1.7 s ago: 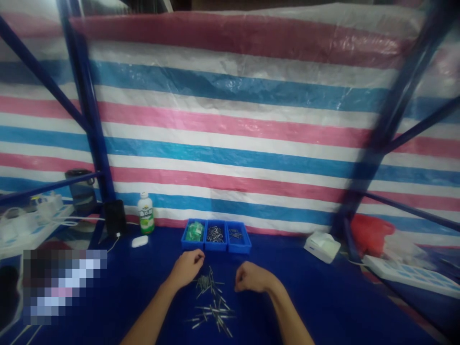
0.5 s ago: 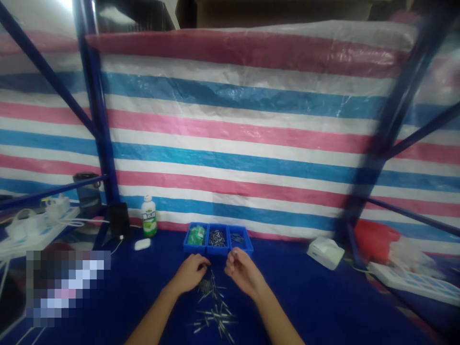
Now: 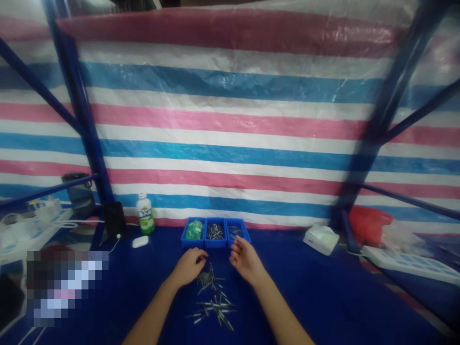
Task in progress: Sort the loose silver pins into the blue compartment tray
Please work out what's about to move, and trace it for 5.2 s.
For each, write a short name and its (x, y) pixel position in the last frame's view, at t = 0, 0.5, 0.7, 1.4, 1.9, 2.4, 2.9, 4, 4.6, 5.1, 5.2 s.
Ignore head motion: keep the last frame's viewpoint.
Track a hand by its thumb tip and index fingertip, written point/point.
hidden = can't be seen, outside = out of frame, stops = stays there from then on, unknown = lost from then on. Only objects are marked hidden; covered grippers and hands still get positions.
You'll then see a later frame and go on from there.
silver pin: (221, 279) (220, 284) (219, 282) (220, 269) (224, 254) (235, 248) (235, 246) (221, 259) (219, 254) (220, 251) (222, 257)
left hand: (204, 259)/(209, 258) (204, 260)/(209, 258) (205, 261)/(209, 258) (204, 263)/(209, 259) (207, 276)/(211, 259) (210, 272)/(211, 258) (208, 253)/(210, 258) (207, 259)/(209, 257) stops
right hand: (236, 236)/(236, 244) (222, 288)/(223, 288) (221, 287)/(219, 286) (223, 272)/(220, 274) (225, 255)/(218, 248) (236, 241)/(238, 252) (236, 237)/(240, 249) (224, 259)/(218, 259) (220, 257)/(216, 258) (223, 243)/(227, 255) (224, 242)/(226, 253)

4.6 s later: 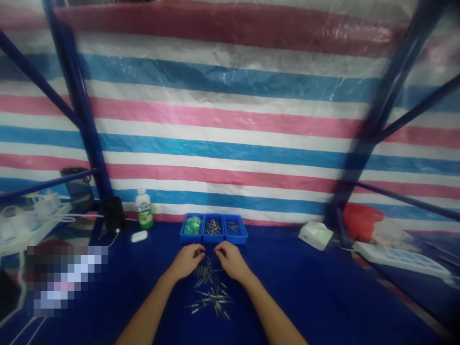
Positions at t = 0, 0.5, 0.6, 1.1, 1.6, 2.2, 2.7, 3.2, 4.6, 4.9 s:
silver pin: hidden hidden hidden hidden (212, 281) (213, 260) (213, 250) (212, 248) hidden hidden
left hand: (204, 255)/(207, 253) (205, 255)/(207, 253) (204, 255)/(206, 253) (204, 255)/(207, 254) (204, 255)/(207, 253) (210, 256)/(211, 261) (207, 249)/(208, 255) (207, 248)/(207, 252) (201, 243)/(202, 250) (202, 245)/(204, 251)
right hand: (218, 252)/(214, 253) (221, 239)/(224, 251) (222, 238)/(224, 249) (214, 279)/(214, 282) (216, 285)/(214, 285) (219, 264)/(216, 264) (218, 246)/(221, 258) (216, 243)/(218, 254) (220, 275)/(220, 275) (220, 261)/(217, 262)

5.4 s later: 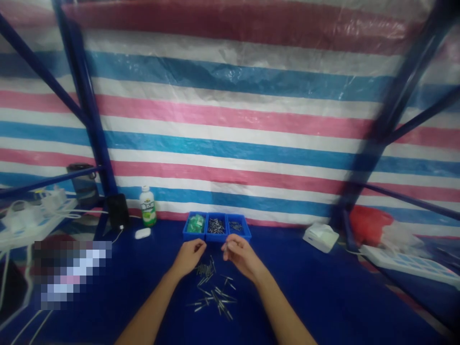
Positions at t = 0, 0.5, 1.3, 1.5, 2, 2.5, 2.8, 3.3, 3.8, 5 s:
silver pin: (229, 278) (229, 278) (223, 262) (220, 251) (230, 239) hidden hidden hidden hidden hidden
silver pin: (226, 282) (226, 282) (226, 282) (226, 282) (226, 282) (226, 282) (226, 283) (224, 283) (222, 272) (237, 239)
right hand: (228, 243)/(226, 243) (233, 234)/(237, 244) (225, 262)/(223, 263) (223, 255)/(215, 249) (233, 236)/(232, 243) (228, 235)/(224, 242) (225, 275)/(229, 277) (227, 289)/(223, 284) (226, 276)/(222, 275) (239, 235)/(237, 240)

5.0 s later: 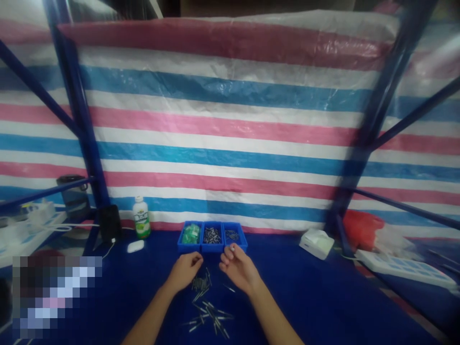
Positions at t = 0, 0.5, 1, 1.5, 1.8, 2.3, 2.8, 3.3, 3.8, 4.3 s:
silver pin: (232, 249) (218, 253) (212, 270) (214, 244) hidden hidden hidden hidden hidden hidden
silver pin: (231, 289) (231, 289) (231, 289) (231, 289) (231, 289) (213, 268) (221, 247) hidden hidden hidden
right hand: (234, 245)/(233, 250) (219, 248)/(217, 255) (219, 273)/(215, 266) (216, 247)/(214, 245) (223, 264)/(224, 262) (221, 271)/(213, 270) (228, 246)/(226, 251) (224, 242)/(220, 247) (208, 290)/(212, 290) (214, 279)/(214, 278)

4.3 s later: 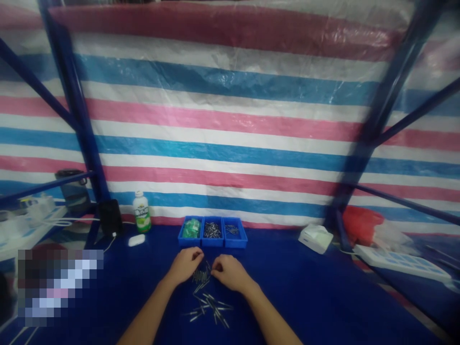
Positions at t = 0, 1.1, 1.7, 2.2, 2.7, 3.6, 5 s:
silver pin: hidden hidden (208, 295) (210, 267) (224, 241) hidden hidden
silver pin: hidden hidden hidden hidden hidden (199, 294) (204, 258)
right hand: (214, 273)/(214, 272) (212, 290)/(212, 289) (211, 294)/(211, 293) (218, 270)/(209, 266) (230, 239)/(228, 238) (200, 301)/(203, 291) (205, 259)/(200, 253)

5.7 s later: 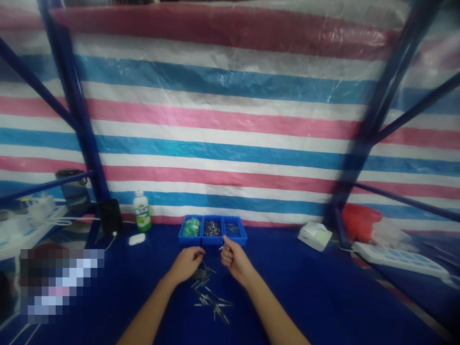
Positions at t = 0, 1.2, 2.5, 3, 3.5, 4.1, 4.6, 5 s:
silver pin: hidden hidden (213, 257) (203, 247) (224, 239) hidden hidden hidden
left hand: (202, 255)/(207, 254) (202, 256)/(207, 255) (205, 251)/(206, 257) (201, 243)/(199, 255) (196, 240)/(200, 251) (202, 249)/(202, 255) stops
right hand: (225, 235)/(228, 250) (266, 298)/(268, 273) (223, 258)/(218, 260) (205, 247)/(203, 248) (224, 234)/(226, 245) (207, 261)/(208, 263) (198, 317)/(202, 301) (199, 311)/(202, 300)

